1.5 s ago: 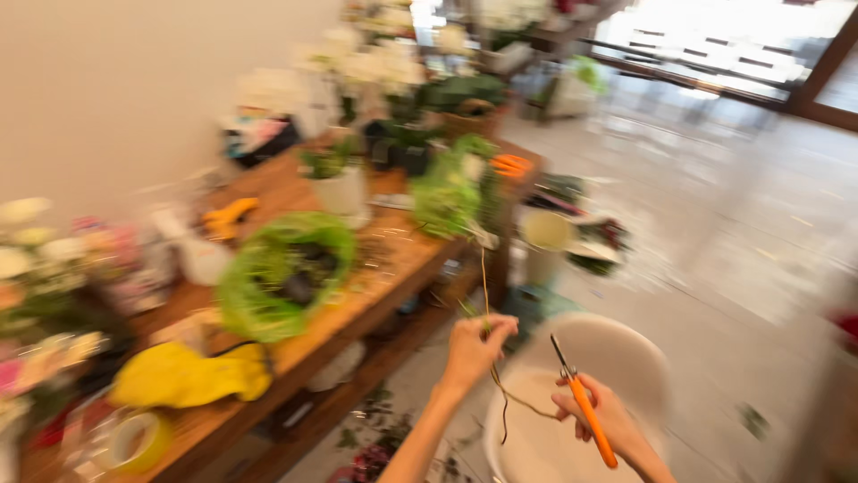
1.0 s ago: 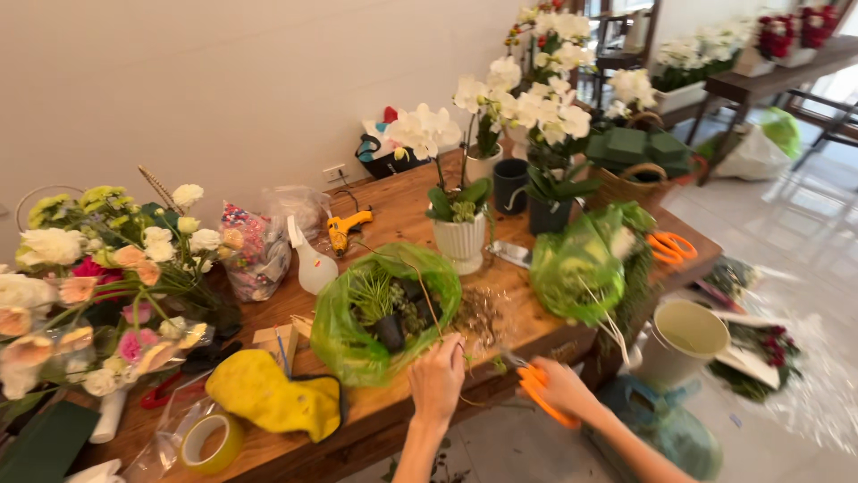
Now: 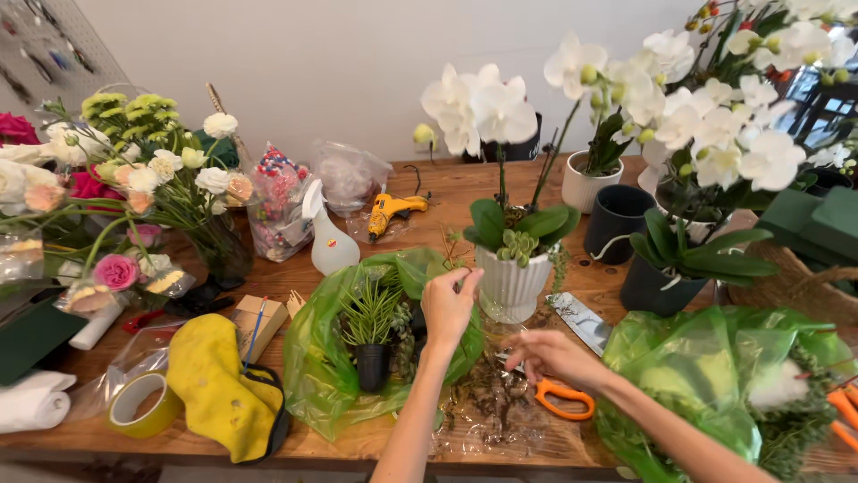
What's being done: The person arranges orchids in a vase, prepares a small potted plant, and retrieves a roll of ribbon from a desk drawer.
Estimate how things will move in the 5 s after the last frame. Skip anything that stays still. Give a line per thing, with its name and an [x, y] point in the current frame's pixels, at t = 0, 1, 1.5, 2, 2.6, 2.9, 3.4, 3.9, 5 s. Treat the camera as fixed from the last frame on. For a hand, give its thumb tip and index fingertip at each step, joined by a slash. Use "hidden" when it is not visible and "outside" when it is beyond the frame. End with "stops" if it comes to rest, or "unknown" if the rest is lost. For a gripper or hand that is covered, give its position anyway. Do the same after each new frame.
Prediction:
thin curly twig: [452, 255] [460, 327] [417, 322] [454, 319] [539, 326] [551, 314] [541, 294] [546, 280] [516, 148]
left hand: [484, 277]/[484, 282] [503, 357]/[494, 399] [456, 353]/[443, 360] [460, 326]/[460, 356] [564, 322]/[554, 334] [578, 318]/[574, 311] [554, 306]/[556, 305] [560, 293]/[558, 292] [527, 211]/[533, 204]
right hand: [521, 343]/[502, 348] outside outside [472, 448]/[486, 444] [503, 365]/[506, 337] [526, 349]/[515, 348] [527, 352]/[520, 353] [536, 372]/[532, 366] [546, 369]/[544, 370]

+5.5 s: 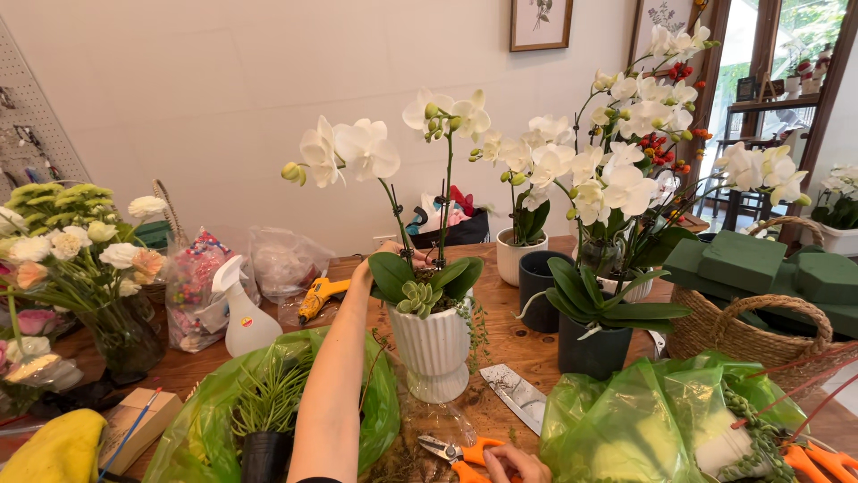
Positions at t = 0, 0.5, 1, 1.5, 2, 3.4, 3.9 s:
thin curly twig: [408, 225] [410, 233] [419, 214] [401, 225] [328, 233] [417, 194] [414, 191]
left hand: [446, 266]/[448, 264] [442, 264]/[445, 260] [432, 261]/[443, 263] [414, 254]/[427, 252] [400, 256]/[411, 255] [419, 259]/[435, 262] [444, 254]/[444, 255]

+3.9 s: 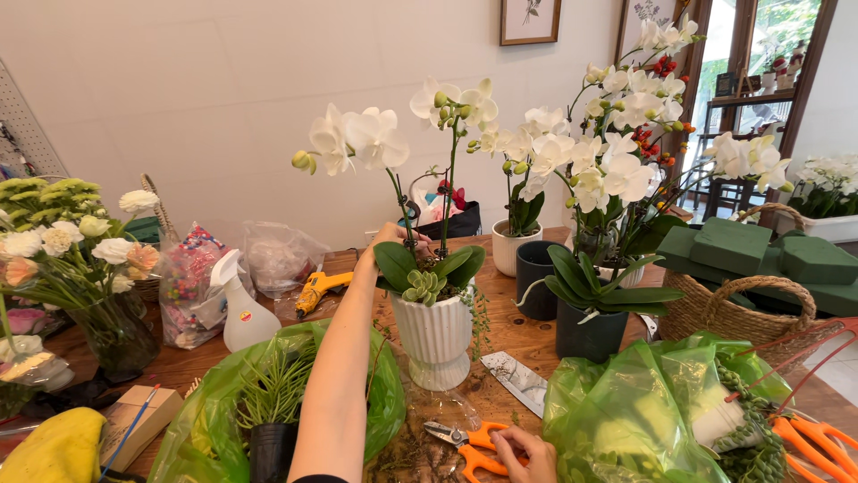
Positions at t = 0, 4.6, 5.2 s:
thin curly twig: [418, 181] [376, 177] [382, 182]
left hand: [448, 243]/[448, 244] [426, 229]/[425, 236] [428, 224]/[436, 232]

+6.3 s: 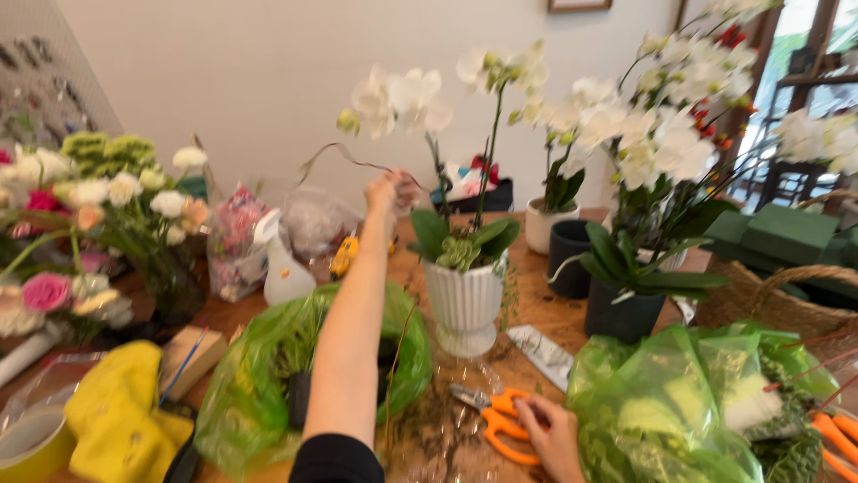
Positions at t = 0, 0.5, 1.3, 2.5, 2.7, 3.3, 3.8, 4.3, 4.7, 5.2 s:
thin curly twig: [365, 164] [338, 290] hidden hidden hidden hidden hidden hidden hidden hidden
long curly twig: [394, 356] [394, 356] [345, 450] [247, 206] [245, 203] [291, 195] [256, 246] [235, 252] [271, 229] [266, 225]
left hand: [405, 157]/[414, 164] [357, 263]/[358, 279] [397, 406]/[388, 412] [311, 224]/[324, 229] [316, 217]/[331, 226] [401, 301]/[409, 315] [401, 284]/[409, 293] [381, 277]/[396, 303] [379, 281]/[398, 309] [363, 280]/[383, 315]
right hand: [517, 406]/[514, 414] [419, 407]/[426, 403] outside [364, 343]/[383, 354] [361, 357]/[359, 352] [389, 340]/[382, 346] [387, 336]/[385, 351] [392, 343]/[381, 346] [391, 344]/[377, 344] [389, 352]/[376, 355]

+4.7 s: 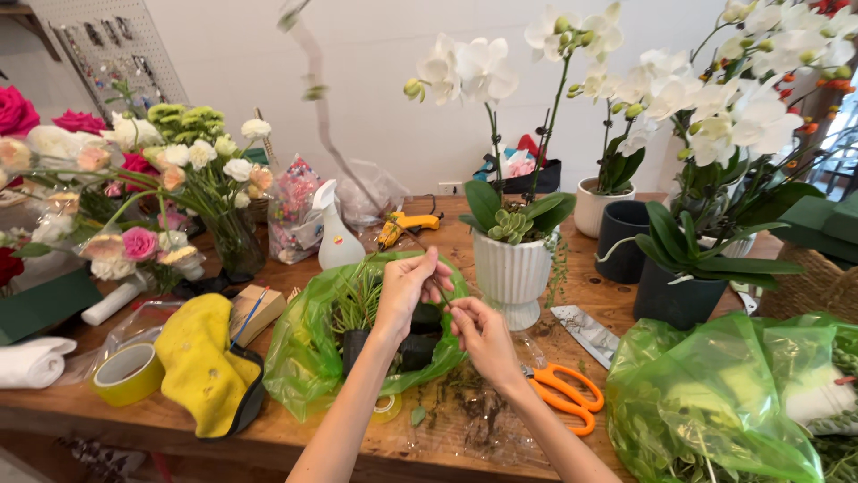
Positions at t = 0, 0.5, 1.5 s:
long curly twig: [359, 188] [357, 183] [396, 117]
left hand: [442, 246]/[457, 273] [427, 243]/[444, 277] [473, 206]/[486, 222]
right hand: [450, 305]/[436, 304] [448, 312]/[435, 314] [460, 271]/[457, 266]

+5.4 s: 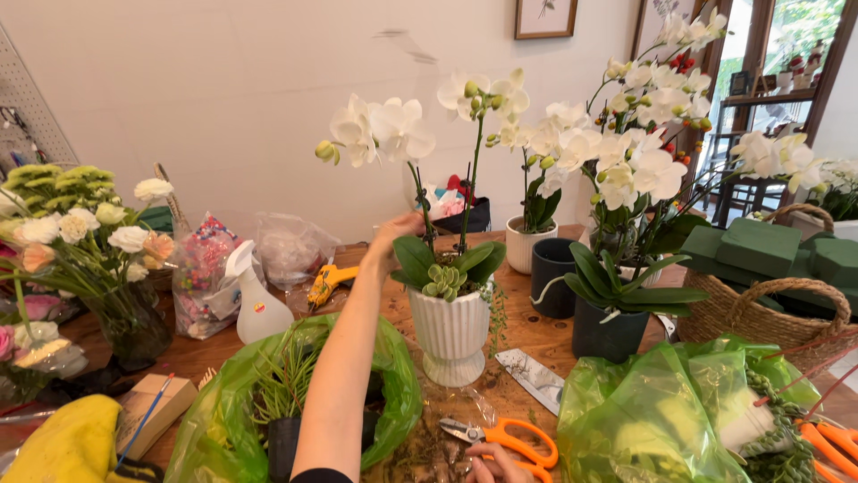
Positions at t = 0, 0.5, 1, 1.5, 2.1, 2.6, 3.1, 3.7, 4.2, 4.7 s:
long curly twig: [418, 174] [356, 297] [369, 324] stops
white ribbed vase with orchids: [452, 326] [452, 326] [452, 326] [452, 322] [448, 305] [447, 280] [439, 290] stops
left hand: [435, 209]/[437, 209] [360, 295]/[352, 290] [413, 212]/[434, 255] [481, 331]/[399, 292] [486, 312]/[399, 276] [480, 292]/[402, 258] [452, 403]/[458, 391] [361, 478]/[364, 468] [382, 453]/[384, 455] [392, 451]/[390, 461]
right hand: [474, 460]/[467, 458] [475, 462]/[467, 457] [472, 452]/[461, 449] [475, 458]/[464, 454] [473, 456]/[464, 451] [468, 438]/[460, 436] [440, 473]/[435, 464] outside outside/[529, 469] [448, 472]/[449, 457]

